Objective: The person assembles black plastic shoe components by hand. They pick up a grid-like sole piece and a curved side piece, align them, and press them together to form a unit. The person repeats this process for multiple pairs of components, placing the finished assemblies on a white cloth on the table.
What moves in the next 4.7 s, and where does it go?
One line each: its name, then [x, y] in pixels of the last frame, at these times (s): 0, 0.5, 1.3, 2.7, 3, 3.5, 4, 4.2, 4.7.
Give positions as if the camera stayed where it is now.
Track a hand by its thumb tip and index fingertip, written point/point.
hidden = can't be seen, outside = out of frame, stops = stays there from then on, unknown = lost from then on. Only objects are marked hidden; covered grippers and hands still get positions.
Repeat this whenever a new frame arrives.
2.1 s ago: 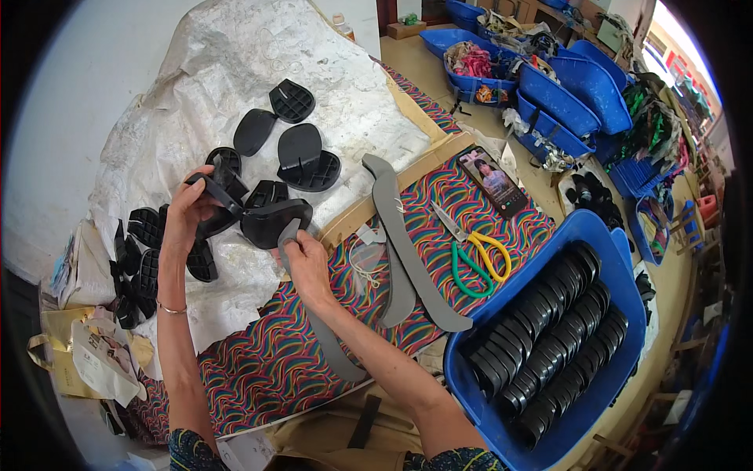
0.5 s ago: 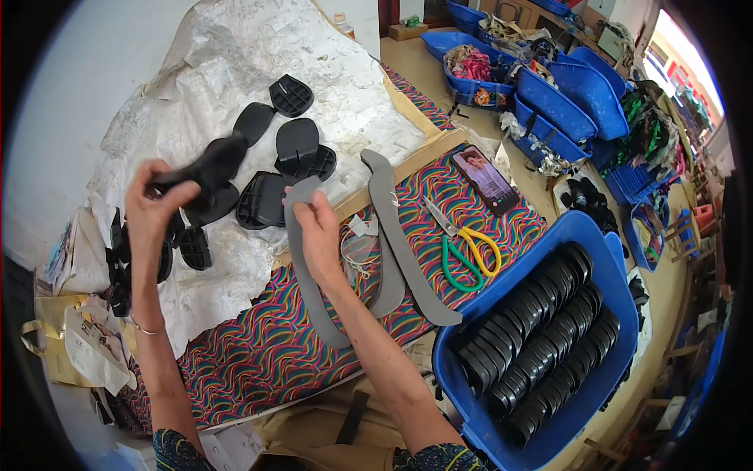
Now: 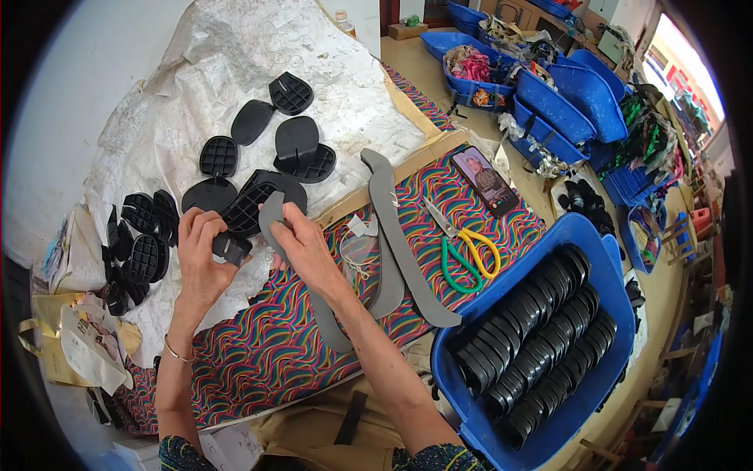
black plastic grid heel piece: [228, 246] [229, 241] [241, 225] [273, 333] [281, 342] [291, 351] [312, 341] stops
gray curved side strip: [306, 280] [312, 279] [318, 271] [342, 289] [443, 423] [328, 313] [333, 311] stops
left hand: [243, 255]/[223, 231] [230, 239]/[219, 226] [252, 208]/[247, 197] [263, 334]/[258, 321] [277, 336]/[267, 324] [285, 338]/[279, 326] [295, 331]/[288, 323] stops
right hand: [275, 227]/[272, 218] [281, 222]/[288, 214] [298, 212]/[294, 208] [350, 287]/[332, 286] [451, 410]/[443, 385] [330, 317]/[328, 319] [333, 319]/[330, 303] stops

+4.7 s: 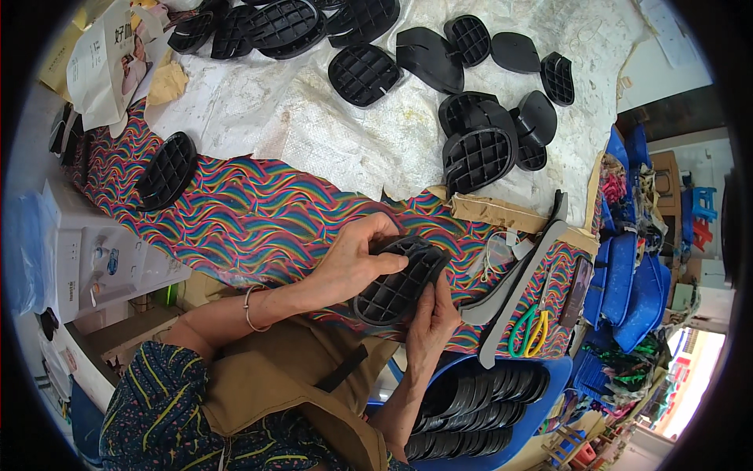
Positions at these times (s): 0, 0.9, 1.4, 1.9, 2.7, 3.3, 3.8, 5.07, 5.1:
black plastic grid heel piece: [398, 281] [424, 269] [413, 292] [338, 317] [379, 330] [379, 351] [394, 335] [432, 302] [432, 303]
gray curved side strip: [435, 277] [436, 297] [443, 303] [374, 308] [410, 350] [427, 354] [421, 325] [463, 276] [463, 277]
left hand: [403, 263]/[400, 248] [426, 247]/[417, 233] [404, 298]/[390, 253] [349, 322]/[392, 281] [350, 321]/[428, 292] [385, 349]/[423, 332] [398, 327]/[418, 300] [447, 293]/[474, 262] [448, 292]/[475, 262]
right hand: [430, 286]/[435, 263] [416, 320]/[411, 303] [430, 317]/[435, 295] [386, 325]/[394, 307] [424, 362]/[422, 348] [455, 362]/[463, 352] [424, 351]/[427, 342] [422, 331]/[430, 314] [423, 332]/[430, 315]

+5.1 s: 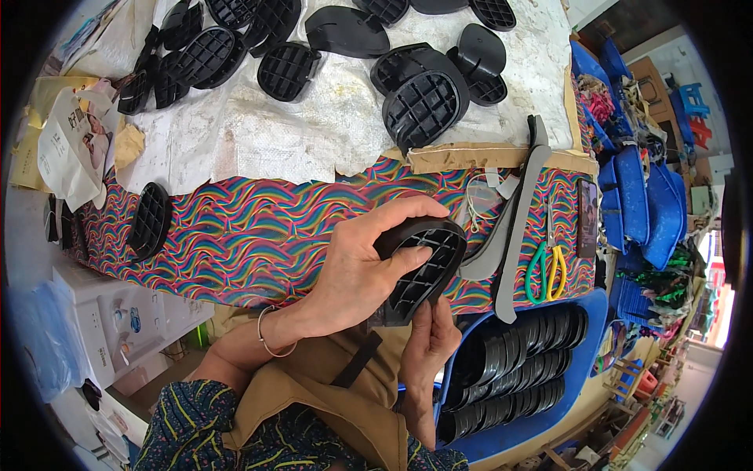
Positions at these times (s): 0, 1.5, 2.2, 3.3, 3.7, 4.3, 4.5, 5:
black plastic grid heel piece: [418, 268] [410, 261] [415, 265] [440, 285] [467, 279] [459, 287] [449, 292] [419, 282]
gray curved side strip: [442, 233] [426, 209] [431, 218] [459, 236] [479, 234] [475, 244] [469, 248] [435, 239]
left hand: [423, 253]/[441, 213] [415, 244]/[404, 202] [423, 252]/[417, 210] [397, 224]/[433, 231] [426, 268]/[439, 256] [432, 264]/[429, 262] [442, 259]/[436, 253] [434, 262]/[440, 243]
right hand: [423, 302]/[427, 282] [455, 290]/[437, 253] [454, 274]/[446, 250] [495, 275]/[486, 250] [515, 275]/[505, 252] [507, 283]/[505, 259] [496, 287]/[492, 263] [461, 283]/[462, 257]

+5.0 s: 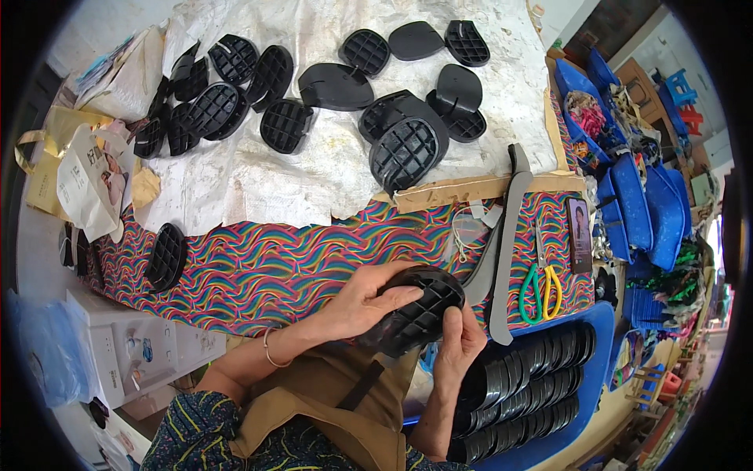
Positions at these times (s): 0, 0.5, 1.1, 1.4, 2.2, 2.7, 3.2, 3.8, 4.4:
black plastic grid heel piece: [412, 311] [379, 338] [369, 330] [380, 320] [399, 310] [391, 313] [403, 276] [398, 281] [400, 293]
gray curved side strip: [424, 271] [396, 305] [391, 294] [399, 278] [407, 277] [407, 270] [410, 237] [405, 248] [405, 275]
left hand: [421, 291]/[429, 274] [399, 330]/[420, 288] [388, 318]/[413, 282] [391, 304]/[409, 271] [401, 298]/[412, 261] [397, 293]/[407, 265] [394, 265]/[397, 229] [382, 276]/[382, 240] [399, 291]/[411, 261]
right hand: [451, 310]/[453, 286] [420, 306]/[407, 300] [410, 314]/[408, 294] [429, 305]/[422, 287] [416, 288]/[425, 273] [433, 299]/[431, 269] [424, 316]/[413, 298] [414, 305]/[403, 311] [436, 289]/[439, 259]

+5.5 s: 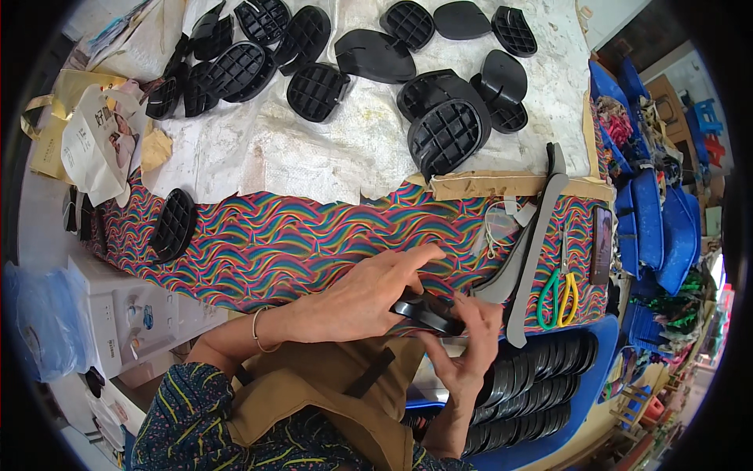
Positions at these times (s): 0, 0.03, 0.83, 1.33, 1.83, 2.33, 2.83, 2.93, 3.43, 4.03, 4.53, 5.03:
black plastic grid heel piece: [426, 314] [420, 314] [414, 310] [413, 300] [426, 300] [429, 292] [460, 298] [461, 296] [432, 280] [425, 278] [423, 276] [430, 277]
gray curved side strip: [428, 316] [423, 315] [412, 307] [414, 290] [428, 292] [430, 283] [431, 307] [432, 315] [432, 280] [425, 276] [423, 275] [430, 275]
left hand: [415, 323]/[440, 250] [414, 323]/[439, 251] [414, 321]/[436, 253] [407, 302]/[424, 255] [412, 301]/[423, 273] [413, 290]/[408, 267] [421, 280]/[406, 251] [440, 297]/[431, 256] [404, 282]/[434, 256] [409, 281]/[429, 263] [414, 277]/[431, 259] [406, 279]/[445, 263]
right hand: [418, 334]/[440, 303] [412, 333]/[434, 298] [405, 324]/[412, 295] [419, 311]/[436, 282] [419, 307]/[438, 279] [424, 299]/[441, 276] [490, 296]/[483, 279] [500, 297]/[483, 279] [438, 297]/[455, 272] [443, 288]/[456, 269] [437, 294]/[447, 263] [440, 287]/[459, 278]

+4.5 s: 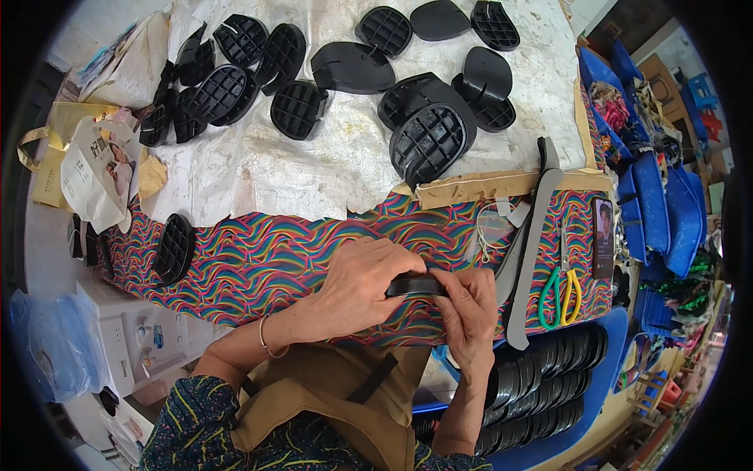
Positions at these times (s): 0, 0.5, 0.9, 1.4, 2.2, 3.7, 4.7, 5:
black plastic grid heel piece: [414, 286] [421, 287] [417, 285] [430, 310] [447, 289] [400, 312] [412, 303] [404, 308]
gray curved side strip: [414, 285] [422, 284] [418, 282] [451, 287] [445, 254] [372, 314] [417, 266] [408, 270]
left hand: [405, 288]/[419, 270] [397, 290]/[434, 273] [402, 288]/[433, 272] [399, 322]/[432, 335] [423, 270]/[429, 274] [413, 286]/[413, 280] [410, 301]/[437, 259] [412, 303]/[444, 272]
right hand: [431, 303]/[437, 272] [434, 295]/[451, 285] [428, 291]/[437, 299] [478, 280]/[440, 274] [489, 298]/[473, 280] [438, 296]/[425, 285] [460, 291]/[436, 283] [444, 288]/[425, 279]

